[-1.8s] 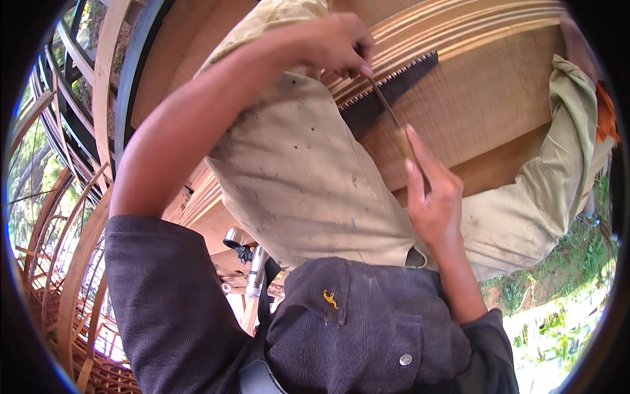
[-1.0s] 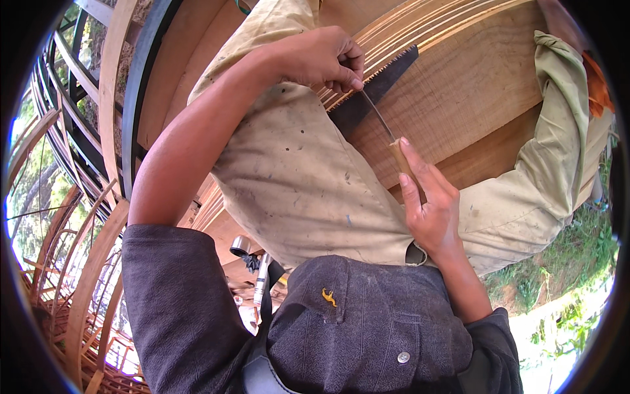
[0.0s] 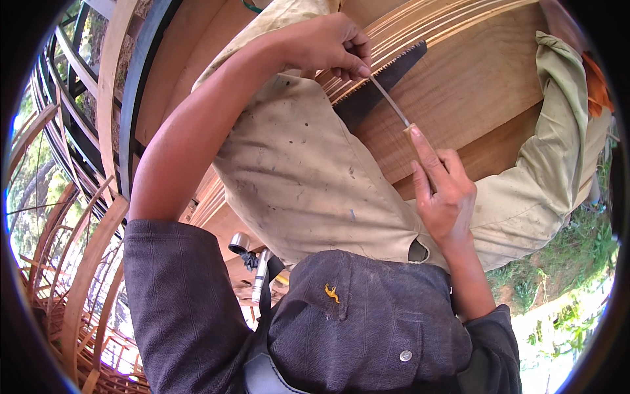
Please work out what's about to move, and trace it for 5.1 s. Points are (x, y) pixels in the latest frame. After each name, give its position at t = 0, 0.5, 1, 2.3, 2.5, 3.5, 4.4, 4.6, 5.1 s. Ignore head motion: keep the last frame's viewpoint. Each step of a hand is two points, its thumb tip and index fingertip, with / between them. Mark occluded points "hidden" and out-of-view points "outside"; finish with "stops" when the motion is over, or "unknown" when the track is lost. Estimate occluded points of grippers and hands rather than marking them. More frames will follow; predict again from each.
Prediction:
metal file with wooden handle: (408, 126) (415, 128) (401, 95) (448, 128) (425, 135) (420, 141) (415, 141) (413, 138) (387, 108)
left hand: (367, 75)/(356, 74) (372, 81)/(364, 77) (358, 51)/(346, 49) (176, 75)/(188, 64) (233, 150)/(244, 144) (253, 148)/(262, 147) (354, 61)/(347, 55) (373, 91)/(361, 84) (356, 67)/(346, 66)
right hand: (416, 167)/(413, 130) (428, 165)/(412, 128) (416, 137)/(401, 99) (438, 160)/(457, 123) (425, 164)/(437, 131) (424, 169)/(427, 139) (420, 175)/(415, 144) (420, 175)/(413, 141) (401, 148)/(385, 111)

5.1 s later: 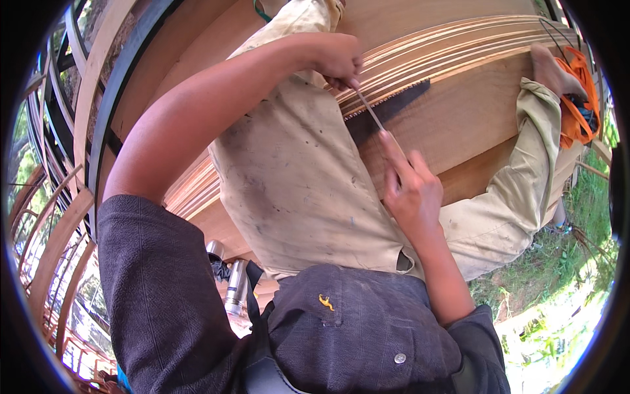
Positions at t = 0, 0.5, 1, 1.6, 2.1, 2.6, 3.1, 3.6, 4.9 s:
metal file with wooden handle: (383, 130) (402, 153) (389, 133) (401, 151) (378, 122) (389, 159) (386, 160) (382, 156) (393, 157)
left hand: (359, 88)/(349, 85) (376, 103)/(365, 98) (362, 89)/(352, 86) (376, 100)/(363, 96) (354, 77)/(345, 75) (365, 105)/(356, 100) (358, 102)/(353, 97) (344, 101)/(336, 97) (350, 105)/(344, 99)
right hand: (391, 168)/(384, 132) (405, 184)/(405, 154) (395, 169)/(389, 137) (403, 181)/(404, 152) (387, 159)/(382, 126) (389, 190)/(398, 154) (388, 190)/(396, 153) (387, 188)/(391, 151) (399, 186)/(400, 150)

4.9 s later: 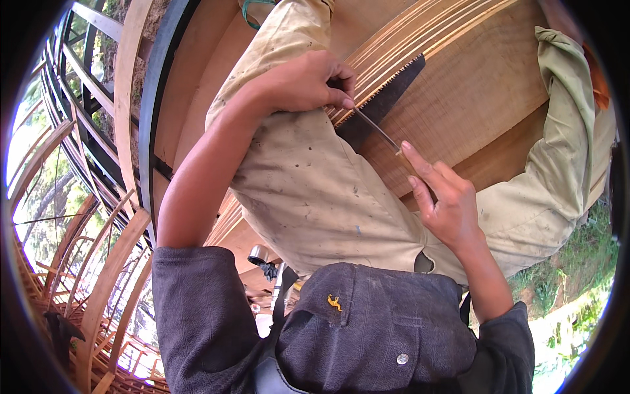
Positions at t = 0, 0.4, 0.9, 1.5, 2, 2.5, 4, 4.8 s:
metal file with wooden handle: (400, 151) (407, 151) (377, 133) (405, 147) (366, 114) (399, 155) (400, 158) (379, 146)
left hand: (344, 105)/(337, 100) (356, 108)/(349, 101) (323, 90)/(317, 88) (350, 105)/(342, 98) (324, 72)/(320, 69) (353, 105)/(346, 98) (356, 109)/(349, 102) (333, 99)/(327, 96)
right hand: (414, 181)/(404, 143) (421, 182)/(412, 144) (391, 163)/(381, 126) (418, 179)/(410, 140) (378, 149)/(369, 108) (407, 188)/(404, 150) (409, 191)/(407, 152) (392, 177)/(385, 139)

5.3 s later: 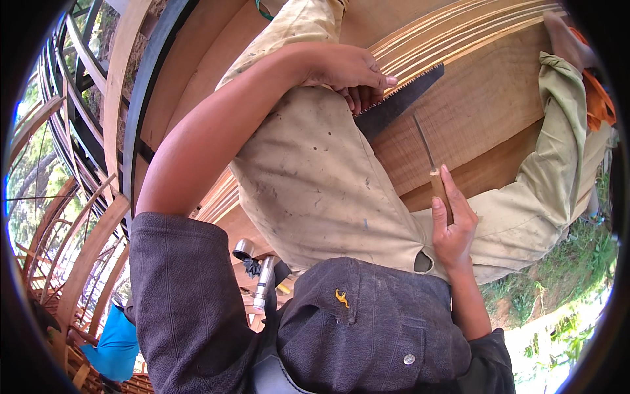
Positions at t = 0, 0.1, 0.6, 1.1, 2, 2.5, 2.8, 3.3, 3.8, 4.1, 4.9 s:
metal file with wooden handle: (434, 170) (426, 172) (410, 158) (408, 166) (409, 109) (468, 152) (474, 152) (460, 143) (437, 153) (421, 155) (421, 190)
left hand: (402, 84)/(371, 103) (402, 85)/(372, 102) (379, 94)/(369, 101) (382, 90)/(369, 99) (331, 32)/(321, 32) (261, 155)/(268, 146) (244, 136)/(256, 125) (249, 140)/(262, 128) (254, 149)/(268, 138) (264, 135)/(278, 123) (267, 125)/(280, 110)
right hand: (433, 196)/(442, 164) (429, 198)/(437, 165) (417, 188)/(419, 153) (416, 195)/(418, 160) (414, 142)/(420, 107) (461, 181)/(469, 153) (466, 180)/(473, 150) (455, 170)/(457, 143) (435, 178)/(447, 153) (421, 182)/(434, 155) (415, 217)/(434, 188)

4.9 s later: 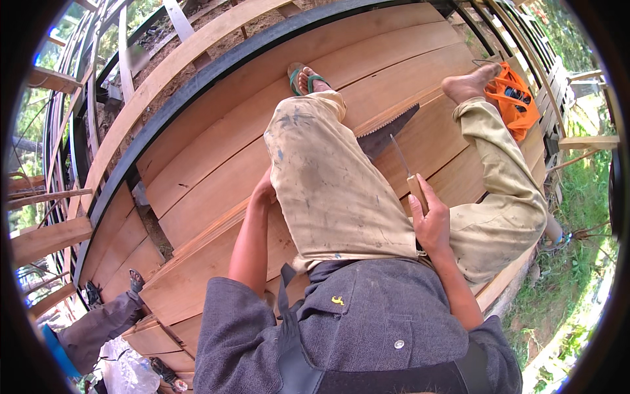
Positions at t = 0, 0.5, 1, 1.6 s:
metal file with wooden handle: (411, 176) (433, 171) (424, 171) (411, 170)
left hand: (285, 161)/(293, 157) (315, 164)/(320, 154) (303, 156)/(308, 150) (286, 85)/(288, 78)
right hand: (411, 196)/(418, 176) (438, 183)/(436, 169) (420, 178)/(412, 163) (419, 187)/(416, 168)

